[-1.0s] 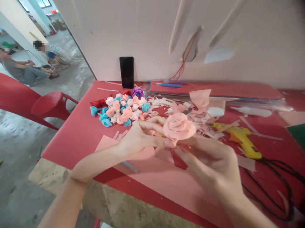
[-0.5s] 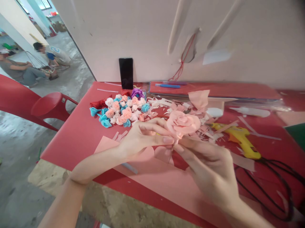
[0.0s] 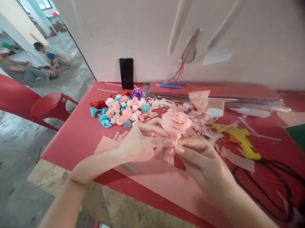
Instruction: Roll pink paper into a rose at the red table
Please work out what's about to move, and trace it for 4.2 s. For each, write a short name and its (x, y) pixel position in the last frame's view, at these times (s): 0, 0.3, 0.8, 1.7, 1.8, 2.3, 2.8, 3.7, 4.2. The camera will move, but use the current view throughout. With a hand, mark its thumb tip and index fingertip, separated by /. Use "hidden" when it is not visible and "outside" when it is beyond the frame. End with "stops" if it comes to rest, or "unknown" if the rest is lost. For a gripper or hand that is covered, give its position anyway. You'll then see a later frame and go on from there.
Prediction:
pink paper rose: (176, 125) (177, 126) (178, 123) (176, 126) (175, 126) (174, 124) (174, 124) (163, 116) (161, 115)
left hand: (178, 143)/(175, 142) (177, 139)/(174, 139) (181, 140)/(176, 142) (178, 141)/(176, 141) (179, 141)/(172, 140) (176, 137)/(167, 135) (175, 138)/(166, 134) (164, 127)/(164, 127) (165, 129)/(159, 124)
right hand: (172, 145)/(169, 155) (170, 144)/(166, 149) (173, 148)/(173, 163) (169, 147)/(169, 160) (169, 146)/(170, 161) (168, 144)/(170, 161) (165, 145)/(168, 160) unknown

